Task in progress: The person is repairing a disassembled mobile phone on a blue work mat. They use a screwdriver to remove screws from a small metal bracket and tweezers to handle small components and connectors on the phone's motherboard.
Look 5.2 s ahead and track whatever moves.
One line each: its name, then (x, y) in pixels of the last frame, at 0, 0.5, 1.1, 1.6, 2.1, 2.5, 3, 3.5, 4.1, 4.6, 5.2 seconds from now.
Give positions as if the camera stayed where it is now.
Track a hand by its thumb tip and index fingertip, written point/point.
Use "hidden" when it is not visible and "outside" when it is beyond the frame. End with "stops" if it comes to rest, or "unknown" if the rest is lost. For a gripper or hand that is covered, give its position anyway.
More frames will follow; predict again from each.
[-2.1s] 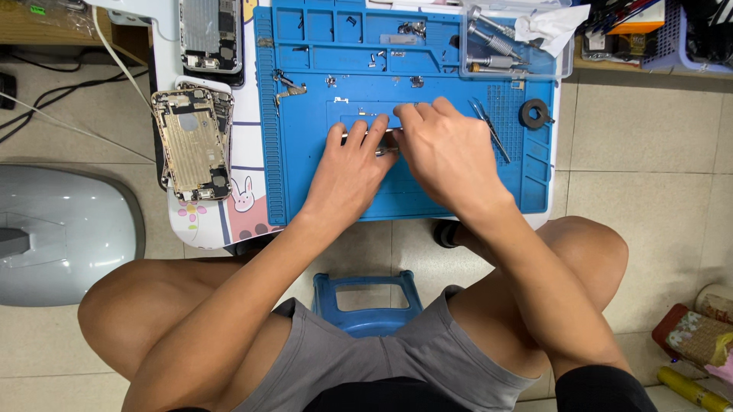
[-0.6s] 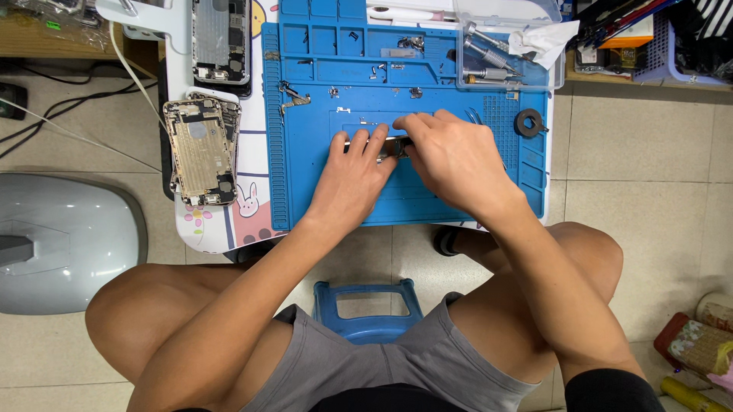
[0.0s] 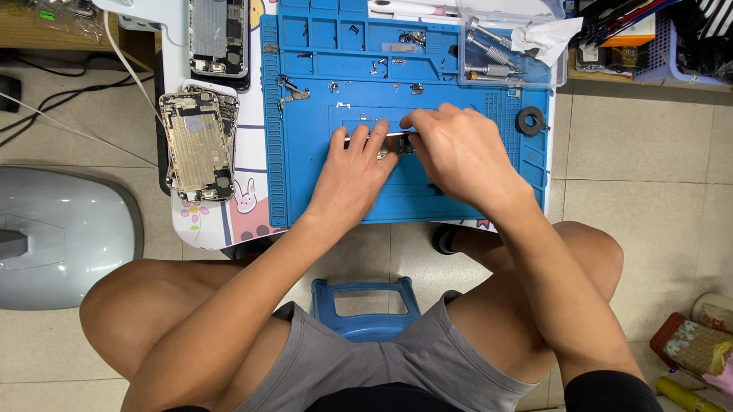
light blue precision screwdriver: hidden hidden (400, 136) (402, 136) (404, 135) (433, 140) (480, 146) (493, 134) (508, 108) (490, 88) (455, 81)
right hand: (417, 133)/(416, 134) (414, 133)/(419, 136) (414, 130)/(417, 132) (414, 130)/(414, 130) (415, 131)/(418, 133) (424, 134)/(421, 125) (468, 131)/(464, 118) (491, 117)/(492, 98) (501, 99)/(515, 95) (478, 79)/(476, 73) (465, 85)/(445, 66)

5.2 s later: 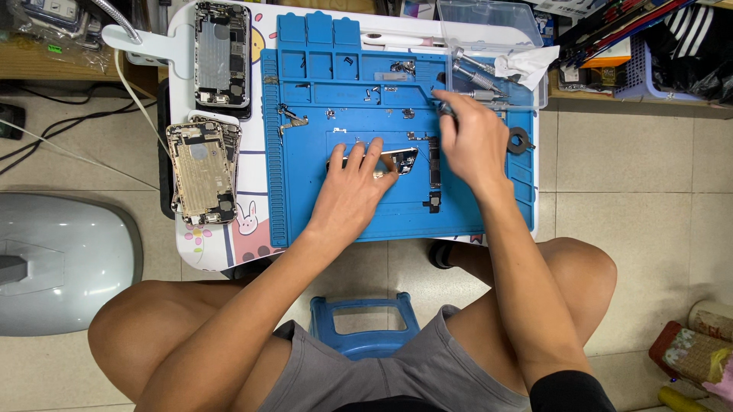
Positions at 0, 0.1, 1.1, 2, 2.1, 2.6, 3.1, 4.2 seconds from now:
light blue precision screwdriver: (443, 109) (432, 113) (422, 112) (439, 104) (439, 104) (449, 133) (441, 160) (445, 158)
left hand: (378, 184)/(390, 178) (378, 185)/(389, 179) (375, 200)/(386, 182) (382, 176)/(396, 150) (381, 175)/(395, 151) (392, 168)/(400, 155) (393, 151)/(399, 135) (357, 119)/(383, 120)
right hand: (452, 112)/(433, 96) (440, 120)/(425, 101) (433, 120)/(420, 97) (434, 108)/(418, 94) (434, 109)/(419, 97) (434, 132)/(415, 123) (435, 136)/(406, 145) (414, 160)/(410, 147)

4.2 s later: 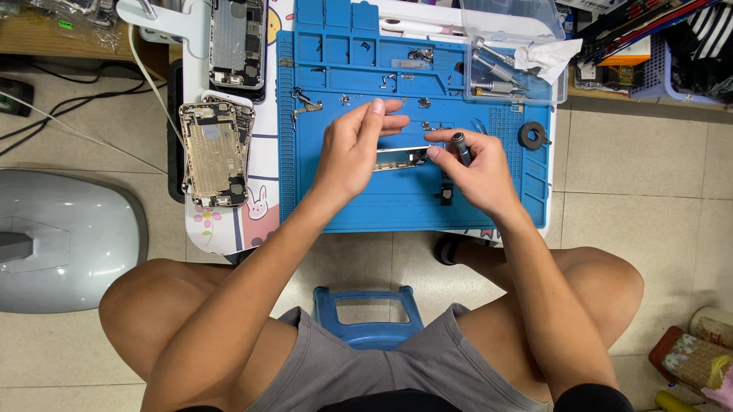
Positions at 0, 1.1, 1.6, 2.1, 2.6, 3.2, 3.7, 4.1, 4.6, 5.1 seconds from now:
light blue precision screwdriver: (462, 150) (456, 129) (430, 133) (457, 123) (454, 130) stops
left hand: (376, 105)/(402, 107) (383, 136)/(390, 109) (384, 136)/(386, 120) (392, 137)/(399, 116) (401, 143)/(405, 132) stops
right hand: (430, 151)/(426, 137) (455, 114)/(441, 124) (425, 123)/(420, 124) (489, 105)/(449, 115) (446, 124)/(438, 127) stops

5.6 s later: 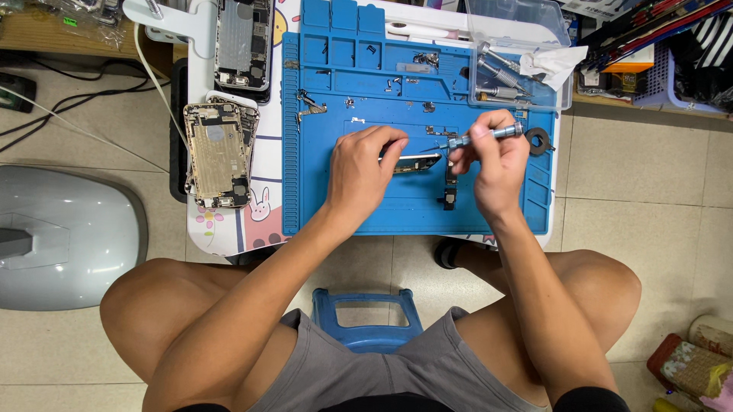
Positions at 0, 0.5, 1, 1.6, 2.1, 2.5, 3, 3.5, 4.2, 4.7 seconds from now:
light blue precision screwdriver: (480, 137) (435, 163) (429, 161) (428, 161) (429, 162) (427, 161) (427, 163) (410, 161) hidden hidden
right hand: (478, 121)/(468, 130) (423, 161)/(427, 164) (419, 154)/(423, 161) (418, 156)/(421, 160) (418, 155)/(421, 161) (418, 156)/(421, 160) (415, 157)/(420, 160) (413, 156)/(412, 152) stops

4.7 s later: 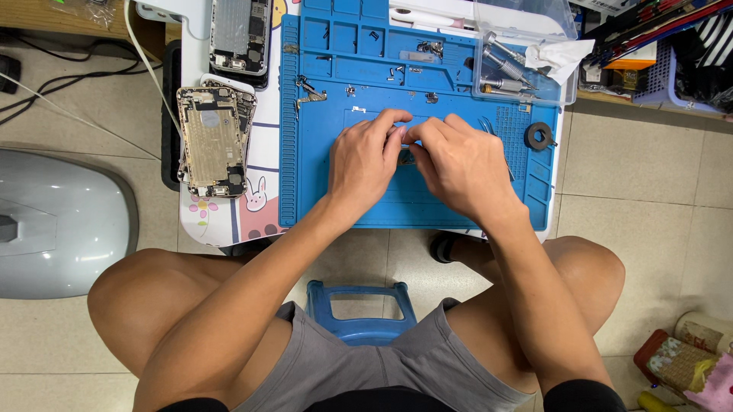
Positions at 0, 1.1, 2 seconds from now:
left hand: (397, 130)/(407, 121) (365, 153)/(391, 139) (359, 156)/(388, 140)

